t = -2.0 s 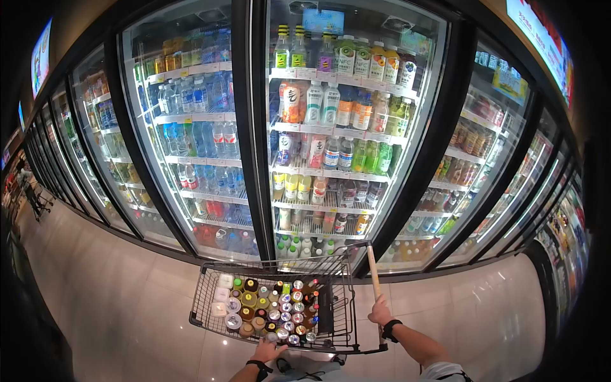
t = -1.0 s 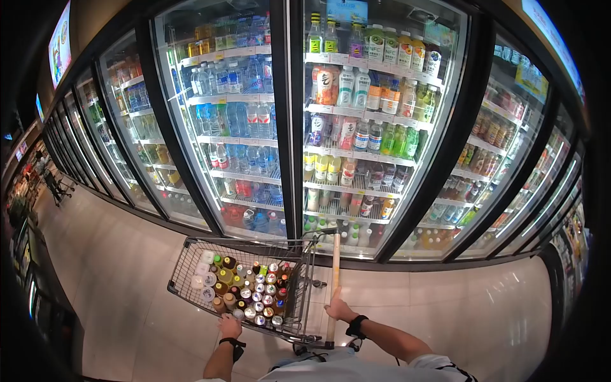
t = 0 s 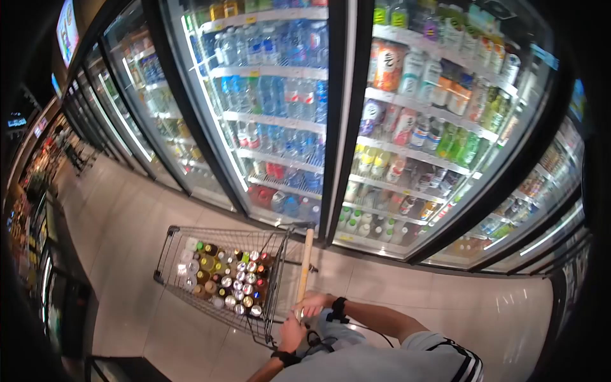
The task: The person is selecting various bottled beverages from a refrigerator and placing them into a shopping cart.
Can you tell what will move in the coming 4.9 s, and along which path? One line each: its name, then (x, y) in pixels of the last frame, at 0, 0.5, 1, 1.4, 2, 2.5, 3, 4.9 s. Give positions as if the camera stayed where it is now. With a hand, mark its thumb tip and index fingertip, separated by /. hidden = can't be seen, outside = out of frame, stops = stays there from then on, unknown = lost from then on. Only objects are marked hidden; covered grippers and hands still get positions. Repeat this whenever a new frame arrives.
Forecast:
wire shopping cart: (231, 277) (221, 267) (213, 267) (200, 256) stops
black-framed glass refrigerator door: (420, 134) (420, 134) (420, 134) (442, 104) (464, 135) (529, 252) (530, 249) (530, 238)
clear bottle with purple label and yellow-black striped cap: (431, 23) (431, 23) (431, 23) (431, 23) (431, 23) (431, 23) (431, 23) (361, 116)
left hand: (305, 320)/(294, 313) (273, 309)/(266, 300) (255, 298)/(247, 294) (266, 240)/(262, 240) (270, 226)/(265, 223) (426, 38)/(423, 29) outside (386, 110)/(368, 76)
right hand: (293, 304)/(300, 308) (272, 238)/(274, 240) (288, 209)/(287, 206) (355, 80)/(373, 65) (361, 126)/(374, 108) (472, 357)/(512, 333) (518, 356)/(522, 358) (457, 364)/(506, 333)

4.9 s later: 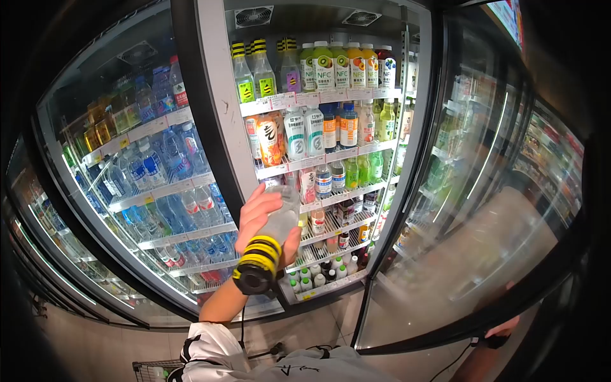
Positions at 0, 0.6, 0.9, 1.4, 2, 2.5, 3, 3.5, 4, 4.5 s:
black-framed glass refrigerator door: (473, 201) (349, 197) (336, 239) stops
clear bottle with purple label and yellow-black striped cap: (273, 234) (234, 332) (208, 353) (253, 326) (307, 312) (305, 319) (295, 321) (293, 321) (296, 319) (298, 323)
left hand: (296, 223)/(266, 206) (213, 328)/(223, 309) (178, 344)/(194, 327) (224, 318)/(245, 301) (319, 332)/(290, 296) (318, 350)/(280, 300) (305, 352)/(272, 302) (302, 350)/(270, 302) (307, 348)/(272, 300) (309, 352)/(274, 304)
right hand: (483, 337)/(505, 287) (258, 215)/(271, 198) (241, 213)/(244, 196) (275, 372)/(263, 340) (324, 357)/(326, 317) (322, 365)/(320, 322) (312, 370)/(310, 327) (310, 368)/(308, 326) (312, 365)/(310, 325) (316, 368)/(313, 329)

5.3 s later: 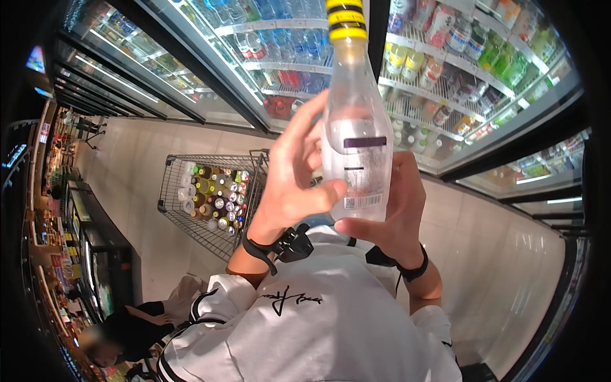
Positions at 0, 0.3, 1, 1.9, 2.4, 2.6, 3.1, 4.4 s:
clear bottle with purple label and yellow-black striped cap: (356, 129) (363, 120) (404, 126) (481, 218) (437, 145) (402, 123) (325, 115) (264, 152)
left hand: (350, 195)/(342, 101) (357, 175)/(341, 86) (400, 150)/(395, 93) (496, 199)/(503, 197) (451, 125)/(460, 131) (412, 101)/(416, 100) (318, 89)/(326, 88) (266, 146)/(257, 142)
right hand: (339, 226)/(376, 166) (342, 212)/(379, 157) (373, 196)/(406, 161) (445, 251)/(457, 227) (426, 191)/(417, 155) (399, 165)/(384, 137) (336, 149)/(320, 135) (272, 190)/(264, 166)

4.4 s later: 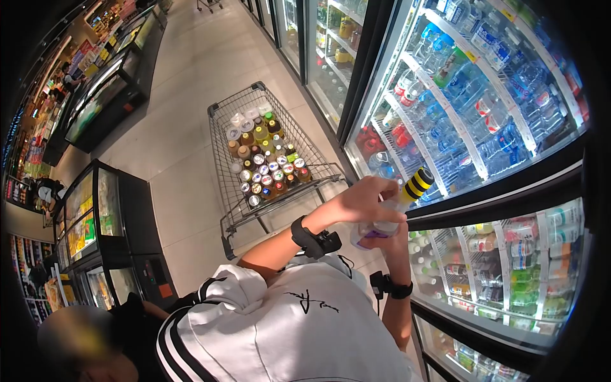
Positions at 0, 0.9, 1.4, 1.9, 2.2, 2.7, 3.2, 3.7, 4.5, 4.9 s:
clear bottle with purple label and yellow-black striped cap: (387, 212) (364, 213) (389, 222) (418, 242) (423, 245) (437, 243) (460, 236) (461, 227) (459, 220) (458, 218)
left hand: (399, 217)/(389, 199) (388, 206)/(379, 190) (408, 201)/(405, 198) (432, 248)/(433, 234) (424, 257)/(429, 233) (435, 251)/(444, 238) (472, 230)/(475, 222) (481, 209)/(480, 212) (468, 221)/(471, 215) (467, 221)/(471, 216)
right hand: (363, 239)/(371, 215) (347, 245)/(355, 212) (370, 247)/(382, 215) (394, 260)/(413, 235) (402, 260)/(422, 237) (419, 261)/(444, 239) (437, 249)/(466, 235) (439, 241)/(468, 228) (434, 234)/(472, 221) (431, 232)/(469, 218)

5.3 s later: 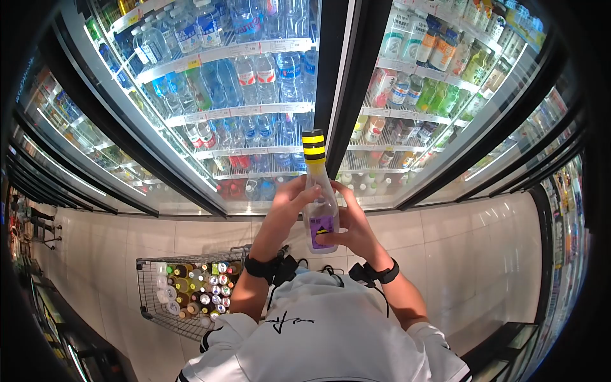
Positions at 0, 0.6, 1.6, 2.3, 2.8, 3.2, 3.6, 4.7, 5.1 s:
black-framed glass refrigerator door: (422, 100) (422, 100) (429, 94) (495, 149) (530, 178) (538, 184) (539, 180) (478, 111) (427, 108)
clear bottle with purple label and yellow-black striped cap: (321, 201) (313, 207) (263, 183) (354, 137) (454, 5) outside outside outside hidden
left hand: (319, 188)/(326, 180) (315, 187)/(320, 182) (232, 149)/(249, 152) (378, 128)/(376, 113) (466, 6)/outside outside outside (388, 126)/(390, 128) (278, 222)/(275, 220)
right hand: (318, 237)/(329, 180) (312, 235)/(322, 180) (349, 93)/(360, 87) (422, 232)/(429, 228) (443, 265)/(449, 259) (441, 262)/(448, 254) (435, 257)/(442, 250) (407, 205)/(412, 199) (371, 147)/(382, 149)

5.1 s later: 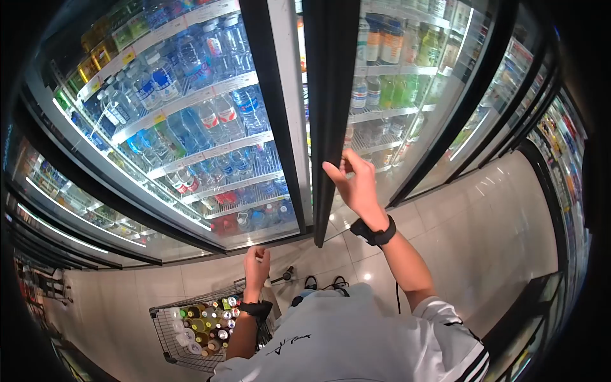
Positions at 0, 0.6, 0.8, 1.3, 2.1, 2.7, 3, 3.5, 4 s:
wire shopping cart: (205, 327) (205, 327) (205, 327) (205, 327) (201, 330) (204, 340) (211, 340) (199, 346) (173, 340)
black-framed glass refrigerator door: (377, 110) (381, 105) (382, 106) (377, 111) (380, 95) (369, 102) stops
left hand: (268, 249)/(265, 248) (274, 253)/(269, 253) (275, 249)/(272, 250) (284, 250)/(281, 250) (270, 283)/(252, 269) (272, 304)/(245, 289) (276, 323)/(263, 316) (270, 324)/(265, 319) (257, 321)/(255, 317)
right hand: (328, 163)/(340, 163) (319, 152)/(338, 158) (322, 168)/(340, 174) (324, 175)/(334, 174) (304, 150)/(313, 150) (304, 196)/(314, 171) (284, 241)/(279, 227) (269, 293)/(251, 293) (248, 297)/(237, 291)

